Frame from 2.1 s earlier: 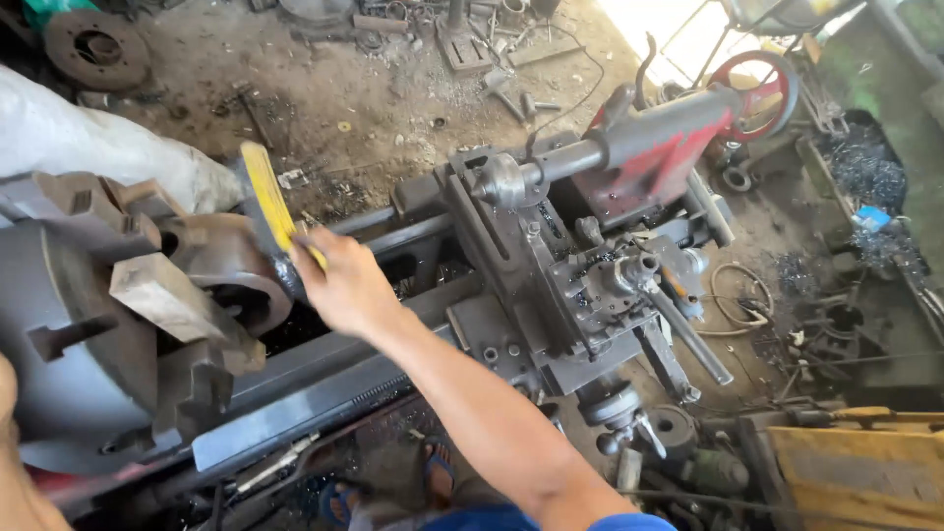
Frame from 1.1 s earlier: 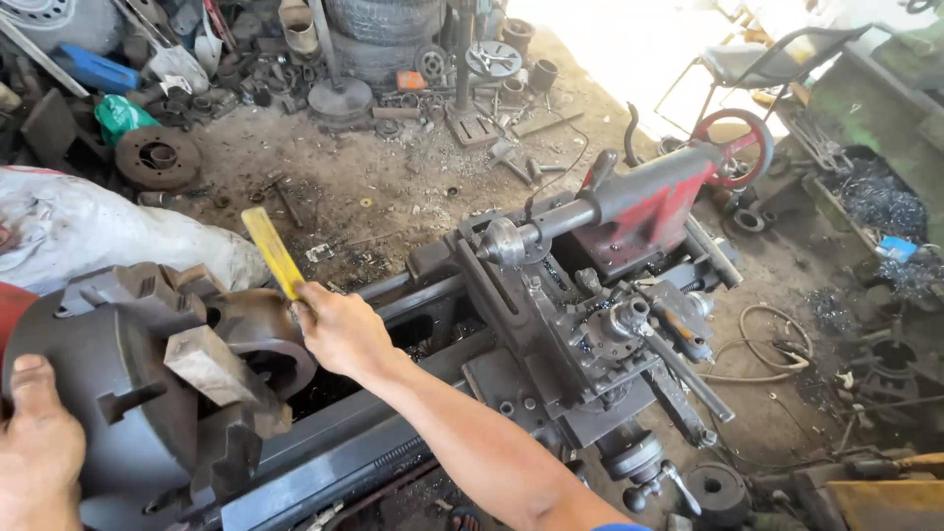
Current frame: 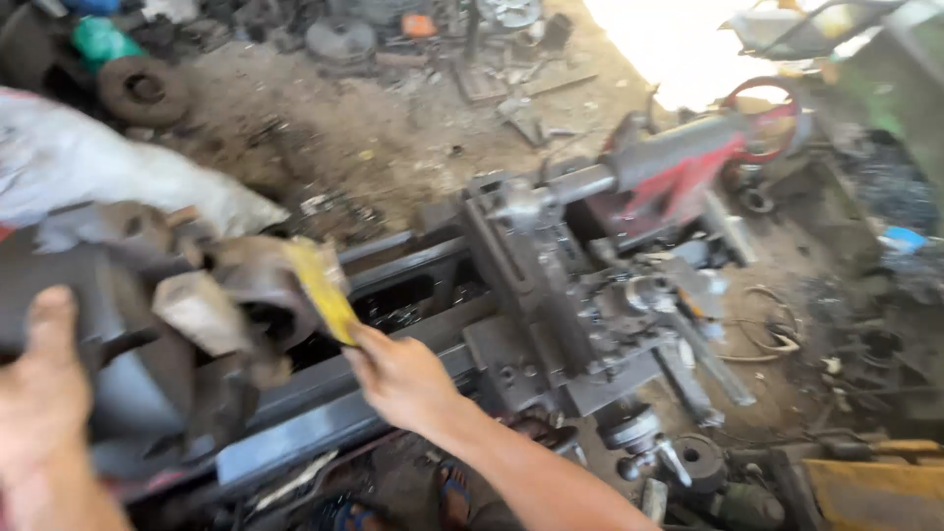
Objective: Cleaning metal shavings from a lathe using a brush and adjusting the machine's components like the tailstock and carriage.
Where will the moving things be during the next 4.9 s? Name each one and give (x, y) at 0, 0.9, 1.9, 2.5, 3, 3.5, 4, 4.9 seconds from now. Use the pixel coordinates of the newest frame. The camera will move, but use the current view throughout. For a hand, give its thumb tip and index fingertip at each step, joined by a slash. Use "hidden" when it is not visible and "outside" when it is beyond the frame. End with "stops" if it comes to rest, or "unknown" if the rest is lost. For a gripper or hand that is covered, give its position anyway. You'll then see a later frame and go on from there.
yellow wire brush: (325, 295) (328, 306) (316, 277) (395, 358) (337, 286) (360, 324) (328, 296) (387, 391)
lathe chuck with clamped workpiece: (118, 339) (115, 340) (120, 346) (114, 337) (123, 337) (110, 351) (104, 326) (108, 339)
left hand: (69, 287)/(44, 352) (24, 296)/(48, 345) (35, 306)/(30, 324) (30, 295)/(46, 358) (32, 296)/(47, 363) (34, 340)/(61, 386) (64, 422)/(79, 424) outside
right hand: (350, 350)/(342, 323) (351, 356)/(340, 333) (340, 334)/(332, 312) (421, 404)/(411, 377) (355, 336)/(347, 314) (392, 378)/(384, 350) (354, 342)/(342, 320) (422, 436)/(410, 415)

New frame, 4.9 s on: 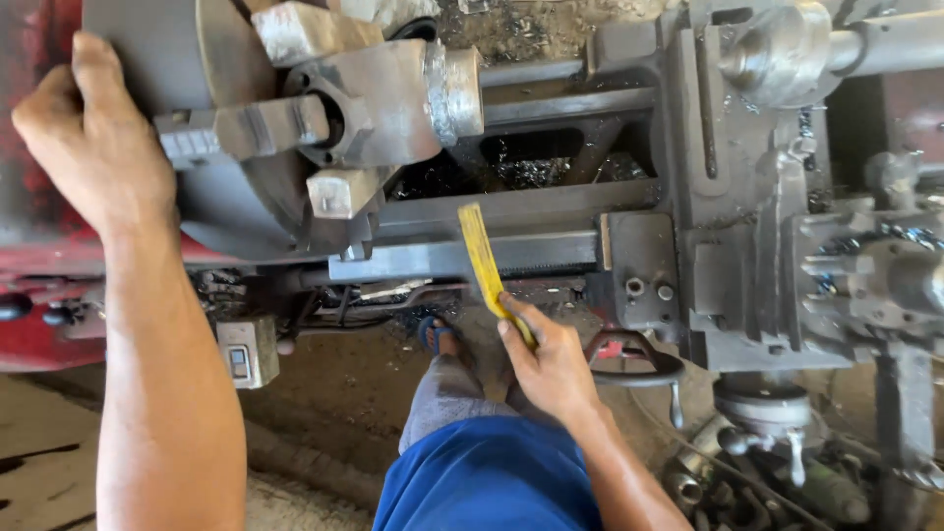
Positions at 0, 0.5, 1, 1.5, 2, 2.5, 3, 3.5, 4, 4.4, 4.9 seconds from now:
yellow wire brush: (484, 265) (488, 219) (491, 226) (542, 183) (466, 113) (469, 147) (454, 83) (433, 4) (424, 83) (407, 75) (470, 208)
lathe chuck with clamped workpiece: (207, 118) (193, 80) (206, 72) (191, 107) (218, 120) (246, 134) (225, 118) (227, 122) (257, 131) (260, 135) (224, 108)
left hand: (80, 45)/(102, 124) (85, 45)/(92, 126) (88, 44)/(89, 126) outside/(63, 57) unknown
right hand: (507, 327)/(501, 299) (505, 288)/(510, 252) (507, 275)/(513, 276) (548, 264)/(558, 216) (487, 199)/(478, 165) (486, 234)/(479, 192) (466, 159)/(463, 130) (456, 85)/(463, 51) (447, 166)/(451, 152) (429, 163)/(437, 150) (490, 292)/(483, 256)

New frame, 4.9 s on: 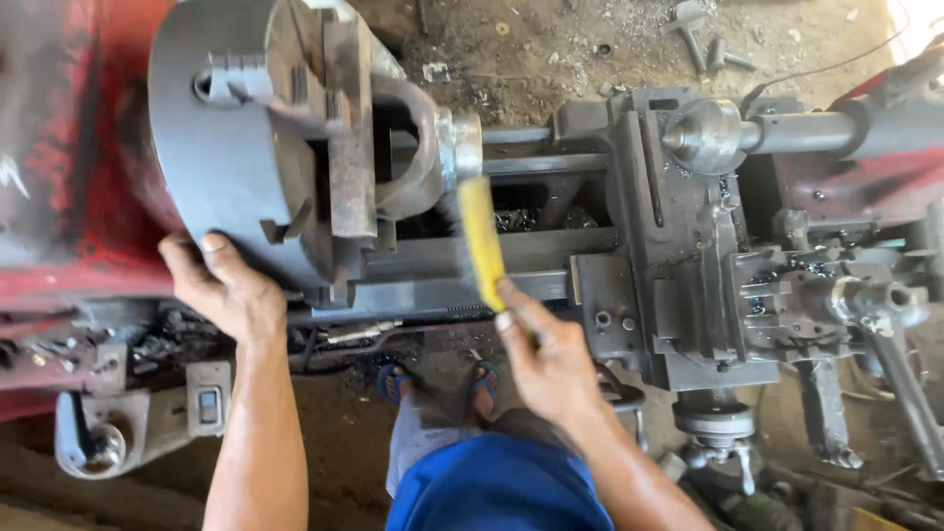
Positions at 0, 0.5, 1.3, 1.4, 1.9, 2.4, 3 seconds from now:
yellow wire brush: (479, 243) (492, 236) (500, 247) (484, 168) (510, 298) (536, 408) (433, 414)
lathe chuck with clamped workpiece: (243, 148) (233, 131) (260, 137) (263, 138) (272, 140) (280, 171) (280, 171)
left hand: (199, 240)/(197, 239) (183, 223)/(174, 210) (188, 208)/(190, 201) unknown
right hand: (497, 318)/(489, 286) (504, 297)/(505, 268) (502, 304)/(501, 280) (488, 237)/(484, 213) (508, 357)/(509, 333) (521, 450)/(541, 455) (462, 523)/(463, 511)

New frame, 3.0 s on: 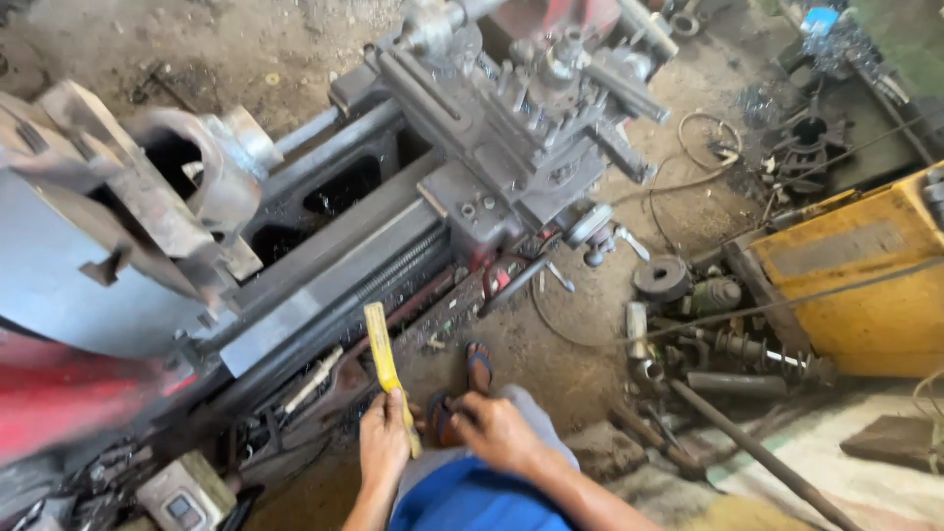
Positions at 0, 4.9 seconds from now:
lathe chuck with clamped workpiece: (89, 243) (2, 231)
lathe carriage with tool post: (509, 133) (456, 188)
carriage handwheel with red spokes: (510, 283) (460, 326)
left hand: (394, 384)/(412, 400) outside
right hand: (458, 414)/(456, 408) (473, 355)/(470, 341)

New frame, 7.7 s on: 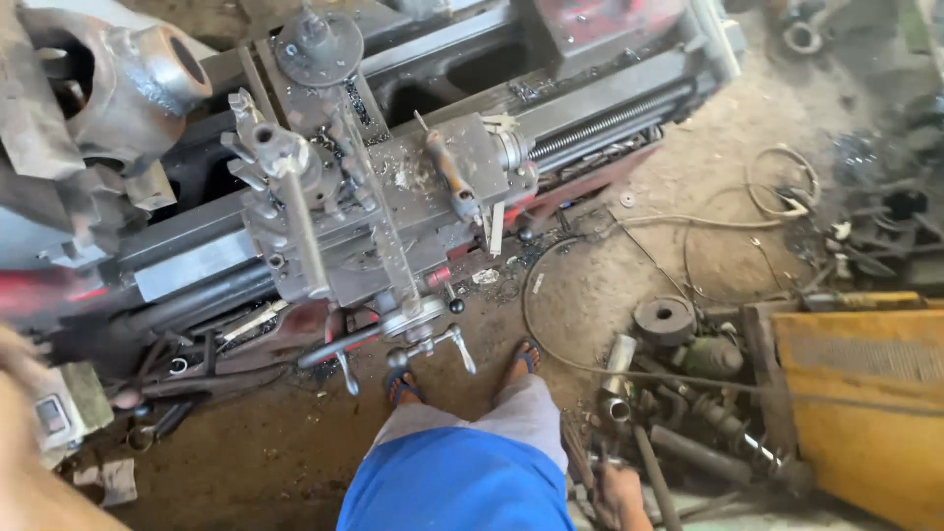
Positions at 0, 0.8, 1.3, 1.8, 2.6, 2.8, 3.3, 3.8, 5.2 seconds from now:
yellow wire brush: hidden (781, 275) outside hidden hidden hidden hidden hidden hidden
red and grey tailstock: (612, 22) (612, 22) (612, 22) (612, 22) (612, 22) outside outside outside (410, 54)
right hand: (603, 457)/(598, 478) (727, 284)/(698, 298) outside (940, 338)/outside outside outside outside outside outside

